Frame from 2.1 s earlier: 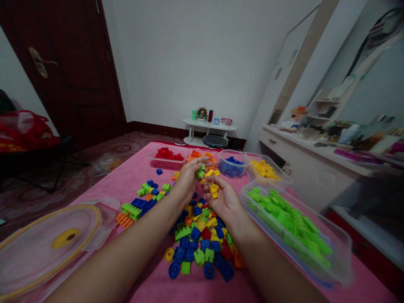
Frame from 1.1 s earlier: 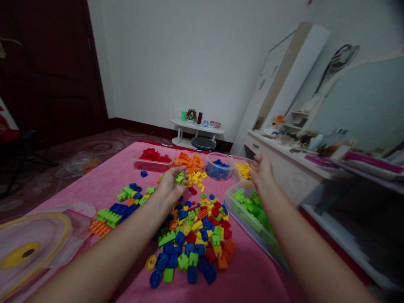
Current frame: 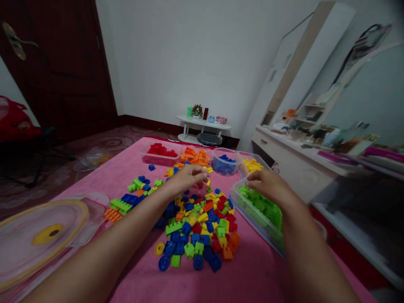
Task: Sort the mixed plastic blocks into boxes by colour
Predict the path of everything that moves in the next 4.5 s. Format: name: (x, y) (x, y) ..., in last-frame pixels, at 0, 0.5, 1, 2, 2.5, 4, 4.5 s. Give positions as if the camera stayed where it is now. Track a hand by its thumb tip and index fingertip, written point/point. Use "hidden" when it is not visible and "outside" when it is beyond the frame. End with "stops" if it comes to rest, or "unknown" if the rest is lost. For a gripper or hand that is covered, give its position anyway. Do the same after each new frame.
pile of mixed plastic blocks: (199, 226) (196, 231) (194, 230) (189, 222) stops
small red block: hidden hidden hidden (213, 171) (203, 185) hidden hidden
left hand: (209, 178)/(211, 179) (193, 215)/(199, 206) (196, 199)/(195, 194) (194, 197)/(192, 192) (199, 180)/(198, 180) unknown
right hand: (247, 182)/(247, 183) (209, 225)/(200, 203) (205, 194)/(202, 183) (213, 177)/(212, 169) (205, 190)/(205, 190) (211, 170)/(208, 164) (208, 170)/(202, 167)

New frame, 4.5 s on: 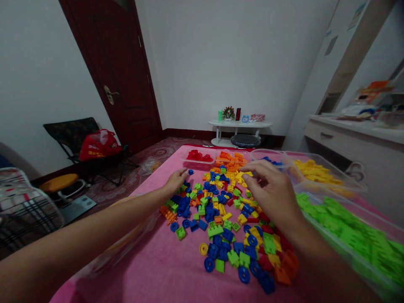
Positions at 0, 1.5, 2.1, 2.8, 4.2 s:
pile of mixed plastic blocks: (227, 221) (240, 223) (241, 225) (244, 229) (238, 226)
left hand: (190, 173)/(191, 171) (232, 176)/(234, 176) (164, 235)/(183, 208) (217, 226)/(219, 211) (214, 200)/(215, 201)
right hand: (247, 175)/(239, 172) (266, 166)/(259, 163) (262, 167)/(256, 163) (295, 154)/(291, 150) (243, 189)/(239, 183)

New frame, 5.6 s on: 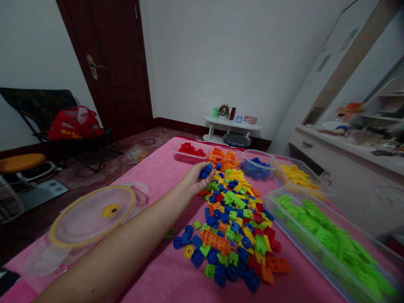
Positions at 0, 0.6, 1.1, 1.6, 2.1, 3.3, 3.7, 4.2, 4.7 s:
round tub of blue blocks: (258, 166) (258, 166) (258, 166) (258, 166) (254, 164) (181, 175) (176, 173) stops
clear box of green blocks: (325, 242) (325, 242) (325, 242) (325, 242) (325, 242) (325, 242) (325, 242) (325, 242) (333, 240)
handful of blue blocks: (206, 172) (203, 170) (207, 176) (210, 178) (183, 153) hidden hidden hidden hidden
left hand: (209, 164)/(210, 165) (206, 163)/(207, 164) (213, 167)/(215, 167) (216, 168)/(218, 169) (183, 145)/(183, 142) (190, 157)/(188, 157) (206, 159)/(205, 159) (247, 195)/(250, 186) (283, 209)/(271, 201)

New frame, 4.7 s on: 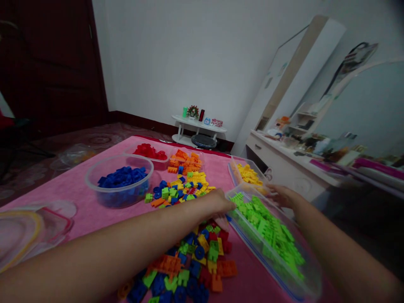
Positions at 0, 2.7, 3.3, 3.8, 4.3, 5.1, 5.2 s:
clear box of green blocks: (268, 231) (231, 168) (222, 175) stops
clear box of yellow blocks: (249, 176) (249, 176) (249, 176) (249, 178) (255, 181) (256, 187) (256, 188)
left hand: (234, 207)/(226, 200) (201, 185)/(207, 183) (205, 192)/(205, 194) (210, 191)/(216, 175) (215, 188)/(217, 182) (212, 192)/(217, 188) (213, 191)/(218, 188)
right hand: (267, 185)/(268, 191) (245, 174)/(246, 172) (236, 166)/(240, 173) (255, 197)/(257, 184) (264, 199)/(266, 200) (271, 211)/(270, 212) (271, 211)/(270, 212)

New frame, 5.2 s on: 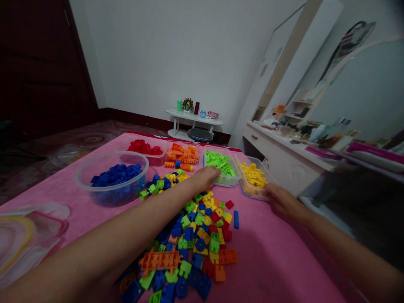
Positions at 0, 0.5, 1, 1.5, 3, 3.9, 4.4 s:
round tub of blue blocks: (114, 179) (114, 179) (114, 179) (112, 178) (93, 192) stops
left hand: (211, 182)/(216, 179) (213, 185)/(218, 180) (198, 179)/(202, 175) (137, 151)/(142, 149) (136, 145)/(150, 142) (124, 151)/(132, 149) (139, 150)/(138, 151)
right hand: (268, 198)/(267, 200) (267, 199)/(261, 195) (246, 174)/(243, 171) (194, 162)/(189, 150) (187, 177)/(180, 175) (197, 169)/(191, 169) (192, 172)/(184, 173)

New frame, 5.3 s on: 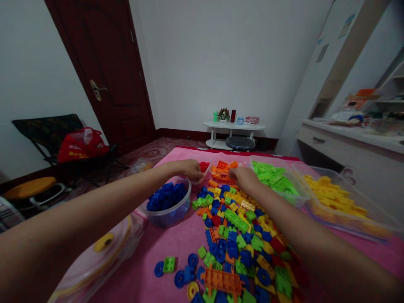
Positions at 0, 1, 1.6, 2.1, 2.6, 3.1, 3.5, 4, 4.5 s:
clear box of red blocks: (200, 171) (192, 175) stops
pile of mixed plastic blocks: (237, 242) (244, 251) (234, 244) (237, 249) stops
few red blocks: hidden hidden hidden hidden hidden (284, 241) (266, 213) (252, 215) (260, 209)
left hand: (203, 176)/(197, 182) outside/(250, 276) (267, 272)/(252, 223) (234, 216)/(236, 206) (235, 213)/(235, 207) (234, 214)/(236, 208) (242, 217)/(245, 204) (247, 218)/(250, 208) (239, 210)/(245, 206)
right hand: (239, 180)/(232, 179) outside/(293, 252) (252, 234)/(246, 214) (283, 220)/(278, 218) (299, 240)/(296, 234) (298, 257)/(300, 251) (266, 224)/(273, 221) (247, 225)/(244, 217) (255, 208)/(252, 205)

